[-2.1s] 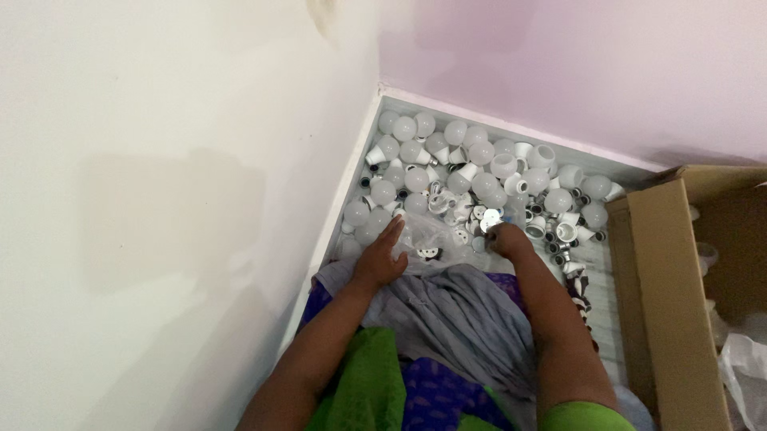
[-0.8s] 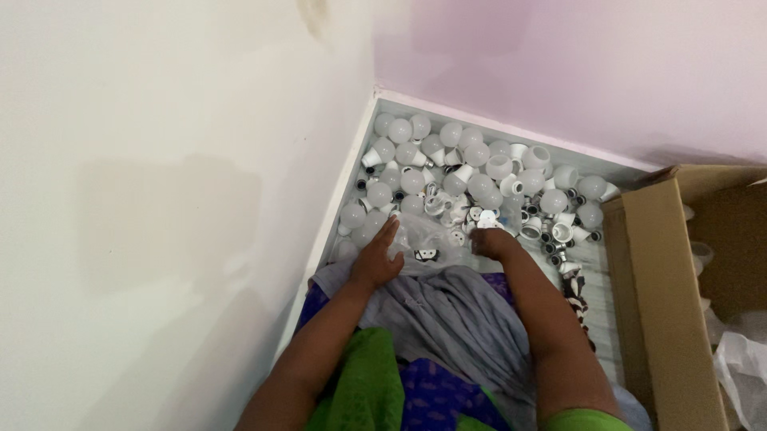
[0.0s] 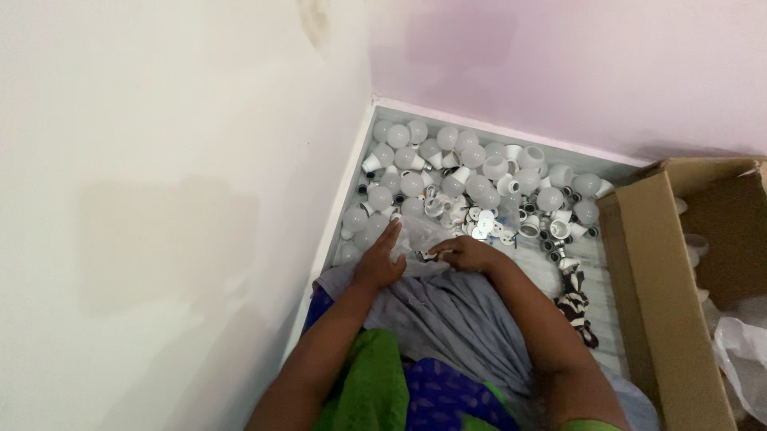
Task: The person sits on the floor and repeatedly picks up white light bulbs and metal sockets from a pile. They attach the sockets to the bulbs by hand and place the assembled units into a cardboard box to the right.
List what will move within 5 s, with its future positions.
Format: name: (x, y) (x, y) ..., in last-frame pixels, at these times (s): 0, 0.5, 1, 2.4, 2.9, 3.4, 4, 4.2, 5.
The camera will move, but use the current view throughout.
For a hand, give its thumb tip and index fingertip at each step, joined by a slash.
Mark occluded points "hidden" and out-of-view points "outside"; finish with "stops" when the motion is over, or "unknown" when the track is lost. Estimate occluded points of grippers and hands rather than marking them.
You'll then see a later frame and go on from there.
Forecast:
left hand: (401, 258)/(398, 223) (397, 270)/(401, 230) (387, 281)/(397, 264) (391, 281)/(394, 249) (392, 281)/(394, 249) (392, 279)/(395, 247) (394, 280)/(399, 269) (394, 281)/(399, 268) (397, 278)/(396, 254)
right hand: (439, 257)/(430, 250) (450, 259)/(432, 243) (483, 244)/(469, 233) (464, 260)/(455, 249) (472, 227)/(472, 223) (453, 235)/(454, 232) (473, 239)/(475, 223) (477, 235)/(473, 222) (478, 241)/(477, 229)

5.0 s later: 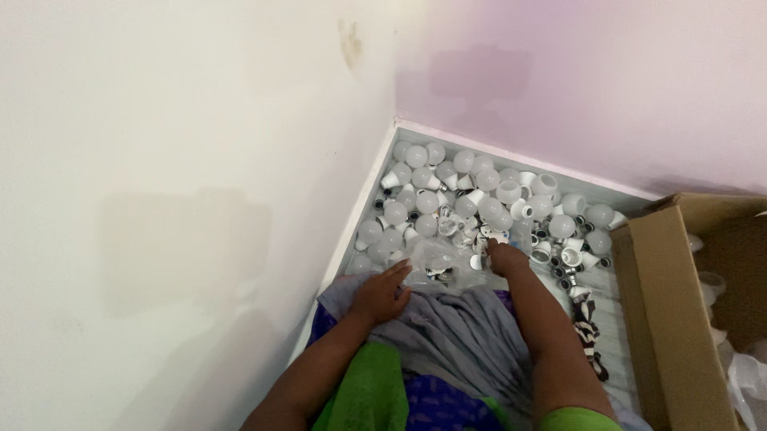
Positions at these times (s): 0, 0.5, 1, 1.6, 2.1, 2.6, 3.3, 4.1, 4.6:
right hand: (491, 259)/(491, 247) (463, 254)/(461, 251) (480, 260)/(472, 247) (475, 263)/(478, 260) (486, 254)/(484, 241) (494, 252)/(488, 247) (479, 260)/(489, 255) (506, 265)/(520, 247) (505, 267)/(520, 248)

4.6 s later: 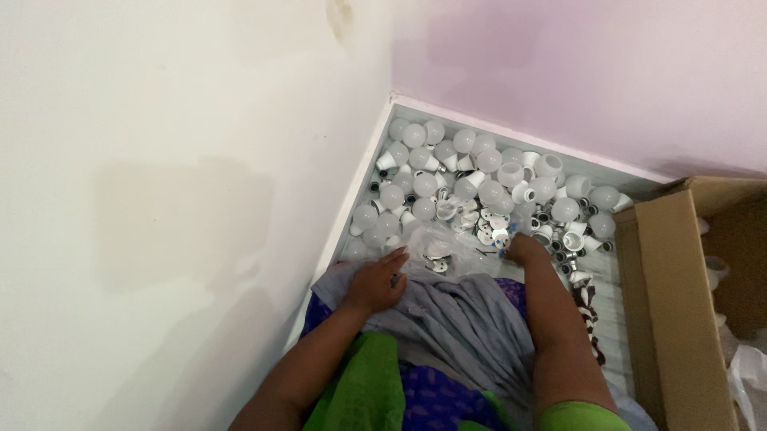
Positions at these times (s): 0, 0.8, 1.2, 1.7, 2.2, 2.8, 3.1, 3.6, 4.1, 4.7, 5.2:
right hand: (502, 256)/(517, 237) (471, 272)/(484, 260) (496, 237)/(504, 235) (490, 237)/(493, 233) (491, 243)/(480, 236) (482, 251)/(486, 248) (498, 248)/(497, 244) (506, 257)/(503, 254) (504, 258)/(501, 252) (508, 258)/(511, 255) (461, 265)/(456, 259)

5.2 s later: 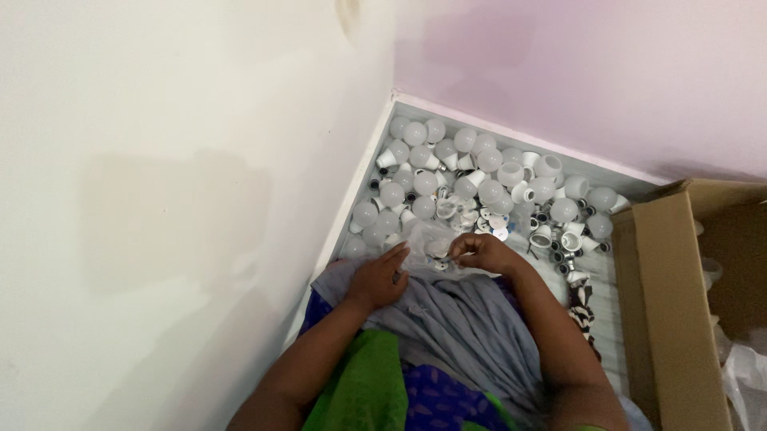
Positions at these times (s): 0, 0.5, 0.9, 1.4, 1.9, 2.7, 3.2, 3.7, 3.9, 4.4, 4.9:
right hand: (460, 264)/(456, 258) (506, 262)/(516, 258) (497, 255)/(499, 249) (503, 250)/(505, 247) (501, 258)/(504, 250) (503, 255)/(508, 249) (493, 254)/(495, 251) (486, 249)/(484, 235) (489, 254)/(491, 244) (493, 260)/(499, 248) (481, 245)/(487, 242)

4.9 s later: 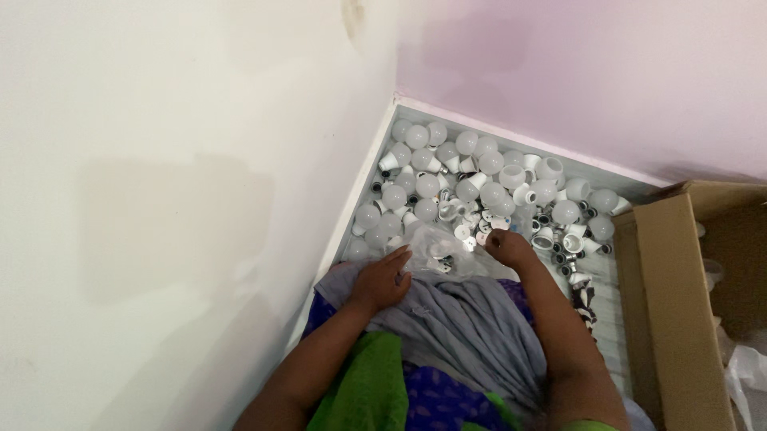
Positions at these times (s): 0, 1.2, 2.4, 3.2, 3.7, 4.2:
left hand: (409, 276)/(409, 252) (476, 350)/(500, 298) outside/(505, 410) (400, 288)/(406, 272) stops
right hand: (483, 248)/(489, 246) (504, 227)/(503, 225) (492, 255)/(495, 251) (470, 259)/(462, 253) (481, 252)/(480, 250) (493, 257)/(478, 233)

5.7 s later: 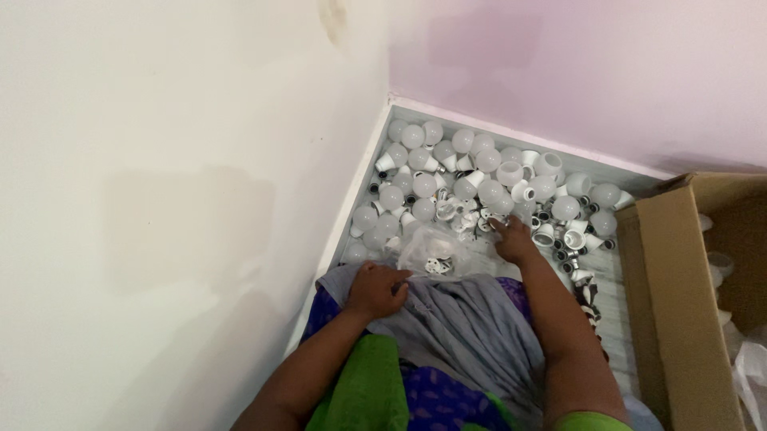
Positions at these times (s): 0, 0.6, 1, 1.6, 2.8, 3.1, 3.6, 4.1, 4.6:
round white LED disc: (495, 224) (496, 249) (494, 253) (494, 253) (492, 248) hidden hidden hidden hidden
right hand: (497, 240)/(489, 214) (496, 242)/(491, 231) (495, 255)/(498, 236) (506, 232)/(520, 229) (483, 254)/(493, 244) (489, 252)/(496, 242) (480, 229)/(487, 231) (499, 239)/(497, 232) (500, 244)/(506, 235)

